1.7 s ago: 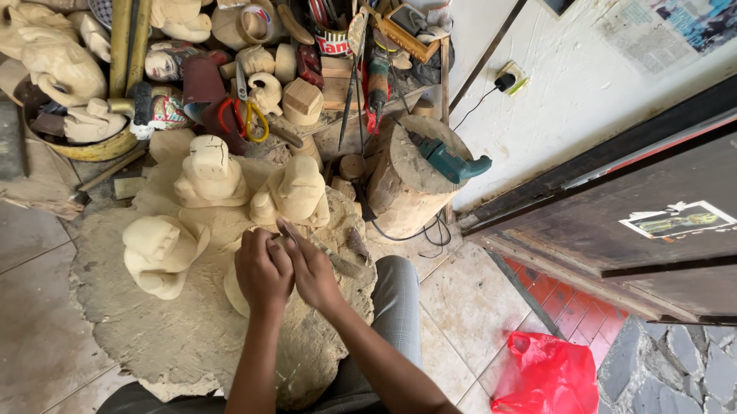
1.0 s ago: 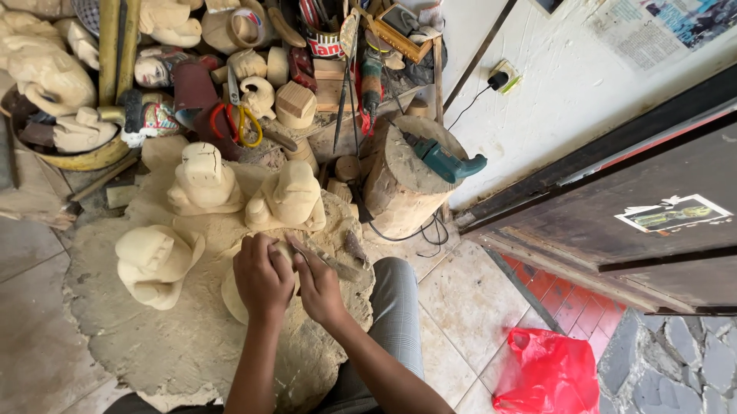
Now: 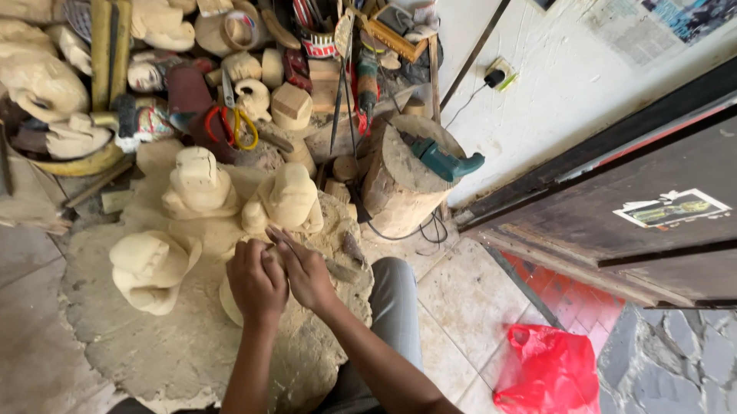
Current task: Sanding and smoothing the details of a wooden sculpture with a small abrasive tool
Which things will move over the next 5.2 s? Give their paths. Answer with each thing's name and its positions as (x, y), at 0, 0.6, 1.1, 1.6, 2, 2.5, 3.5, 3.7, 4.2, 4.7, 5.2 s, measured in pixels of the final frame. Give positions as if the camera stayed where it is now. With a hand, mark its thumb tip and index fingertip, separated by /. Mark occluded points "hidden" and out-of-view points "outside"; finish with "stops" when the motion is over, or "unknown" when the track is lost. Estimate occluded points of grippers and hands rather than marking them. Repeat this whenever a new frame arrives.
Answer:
small dark folded sandpaper: (274, 235) (281, 252) (286, 259) (287, 286) (315, 268) (309, 272) (263, 260) (259, 254) (255, 245) (263, 251) (271, 259)
left hand: (265, 254)/(269, 253) (257, 256)/(263, 254) (256, 258)/(262, 254) (243, 263)/(252, 260) (229, 264)/(244, 261) (258, 264)/(249, 257) (231, 269)/(249, 255) stops
right hand: (281, 242)/(266, 229) (286, 265)/(272, 247) (290, 270)/(278, 250) (293, 306)/(283, 280) (329, 270)/(322, 265) (308, 270)/(304, 267) (268, 277)/(256, 256) (265, 264)/(251, 248) (259, 250)/(246, 241) (270, 261)/(256, 243) (276, 273)/(263, 256)

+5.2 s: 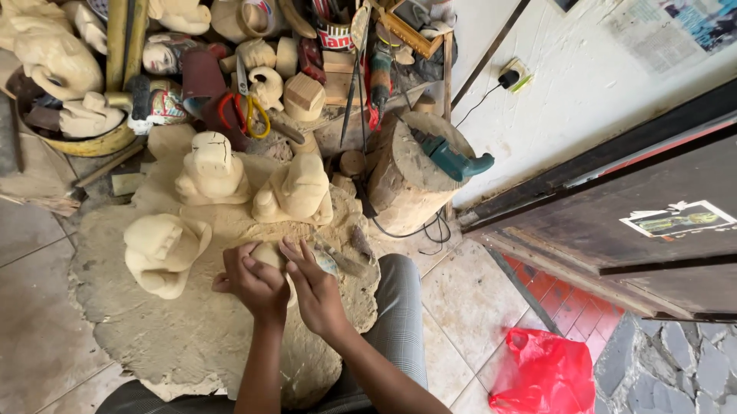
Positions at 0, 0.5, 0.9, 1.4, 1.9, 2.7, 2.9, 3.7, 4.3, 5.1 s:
small dark folded sandpaper: (287, 250) (282, 247) (282, 244) (272, 231) (281, 238) (280, 234) (302, 263) (333, 263) (336, 268) (333, 269)
left hand: (248, 260)/(261, 245) (252, 257)/(262, 244) (251, 257)/(263, 244) (251, 255)/(261, 243) (251, 257)/(263, 246) (251, 256)/(264, 244) (255, 254)/(266, 244) (286, 245)/(272, 231) (295, 255)/(265, 230) (293, 251)/(247, 239)
right hand: (292, 264)/(279, 246) (289, 256)/(276, 238) (289, 253)/(276, 238) (281, 235)/(266, 228) (287, 249)/(274, 231) (286, 243)/(275, 230) (307, 279)/(295, 257) (342, 252)/(335, 256) (351, 258)/(333, 260) (331, 280)/(328, 272)

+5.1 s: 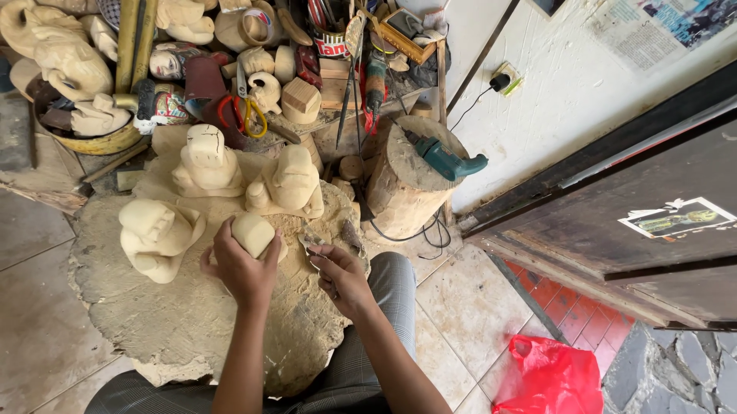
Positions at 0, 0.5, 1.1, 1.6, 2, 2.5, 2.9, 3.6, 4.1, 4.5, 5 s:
pale carved wooden figurine: (252, 241) (244, 299) (237, 284) (229, 282) (227, 281) (228, 278) (229, 279) stops
small dark folded sandpaper: (316, 250) (316, 251) (290, 238) (275, 240) (275, 245) (276, 245) (279, 250) (284, 255) (285, 255) (288, 246) (280, 245)
left hand: (278, 233)/(233, 219) (273, 280)/(267, 248) (293, 278)/(264, 261) (268, 257)/(265, 258) (266, 261)/(266, 258) stops
right hand: (313, 260)/(311, 252) (322, 251)/(315, 252) (287, 243)/(280, 235) (276, 242)/(268, 235) (277, 242)/(269, 237) (276, 240)/(271, 236) (279, 243)/(272, 239) (289, 252)/(283, 246) (290, 252)/(284, 245) (289, 251)/(287, 252) (280, 245)/(274, 239)

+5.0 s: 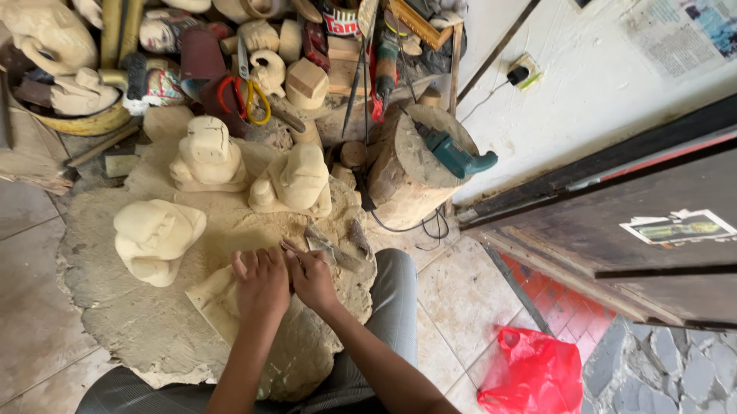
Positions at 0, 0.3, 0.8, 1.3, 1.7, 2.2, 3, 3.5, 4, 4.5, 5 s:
pale carved wooden figurine: (234, 292) (233, 288) (233, 289) (233, 287) (233, 289) (232, 288) (233, 288) (231, 287) (234, 295) (264, 256) (271, 258)
small dark folded sandpaper: (288, 253) (297, 262) (292, 259) (289, 250) (292, 261) (290, 258) (299, 264) (299, 258) (315, 273) (298, 245) (301, 249)
left hand: (273, 271)/(274, 268) (273, 269)/(273, 266) (274, 267)/(272, 263) (271, 271)/(274, 267) (276, 263)/(274, 266) (271, 270)/(273, 265) (274, 269)/(273, 266) (285, 276)/(272, 265) (298, 278)/(259, 267) (292, 257)/(248, 246) (269, 252)/(255, 221)
right hand: (288, 253)/(282, 246) (298, 269)/(295, 266) (294, 262)/(287, 254) (291, 252)/(282, 242) (298, 261)/(290, 258) (296, 256)/(290, 248) (303, 267)/(298, 263) (300, 266)/(298, 261) (317, 262)/(306, 271) (304, 238)/(292, 258) (295, 230)/(287, 258)

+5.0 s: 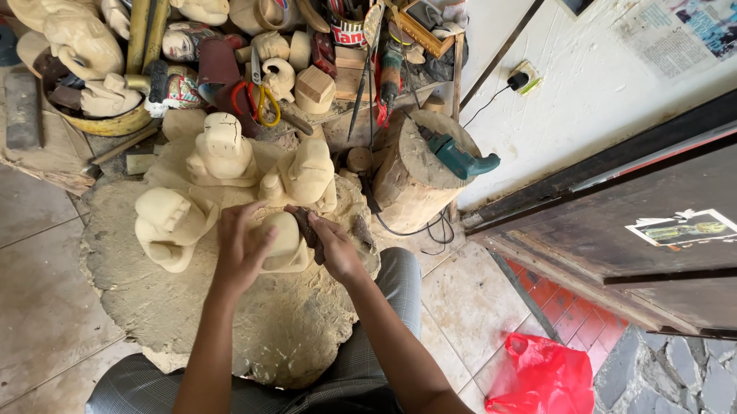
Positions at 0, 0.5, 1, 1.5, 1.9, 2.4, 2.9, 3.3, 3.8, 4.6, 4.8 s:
small dark folded sandpaper: (306, 227) (306, 241) (273, 206) (293, 218) (288, 211) (279, 204) (279, 205) (275, 202) (280, 205) (273, 201) (291, 214)
left hand: (277, 232)/(264, 205) (253, 225)/(269, 217) (267, 256)/(243, 241) (269, 218)/(274, 211) (259, 220)/(274, 212) (259, 221)/(271, 212) (263, 220)/(264, 217) (260, 224)/(264, 217) stops
right hand: (301, 208)/(293, 236) (302, 242)/(297, 230) (278, 202)/(269, 200) (285, 224)/(282, 220) (291, 226)/(280, 210) (284, 213)/(271, 196) (287, 216)/(273, 200) (283, 207)/(270, 195) (286, 212)/(274, 201) (284, 203)/(271, 198) (295, 224)/(281, 212)

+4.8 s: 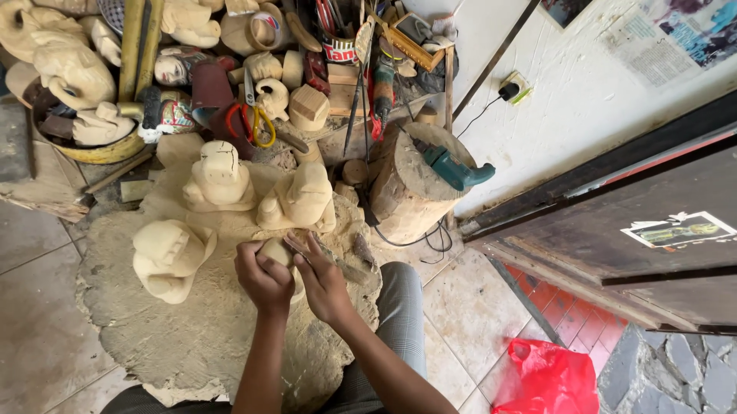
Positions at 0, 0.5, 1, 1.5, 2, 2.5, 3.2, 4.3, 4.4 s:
small dark folded sandpaper: (293, 244) (287, 237) (273, 230) (274, 229) (283, 235) (295, 243) (281, 230) (327, 268) (336, 262)
right hand: (297, 253)/(282, 241) (293, 244)/(276, 237) (283, 234)/(267, 228) (283, 234)/(269, 228) (289, 245)/(276, 236) (301, 252)/(285, 243) (288, 239)/(275, 230) (333, 279)/(332, 297) (351, 275)/(336, 279)

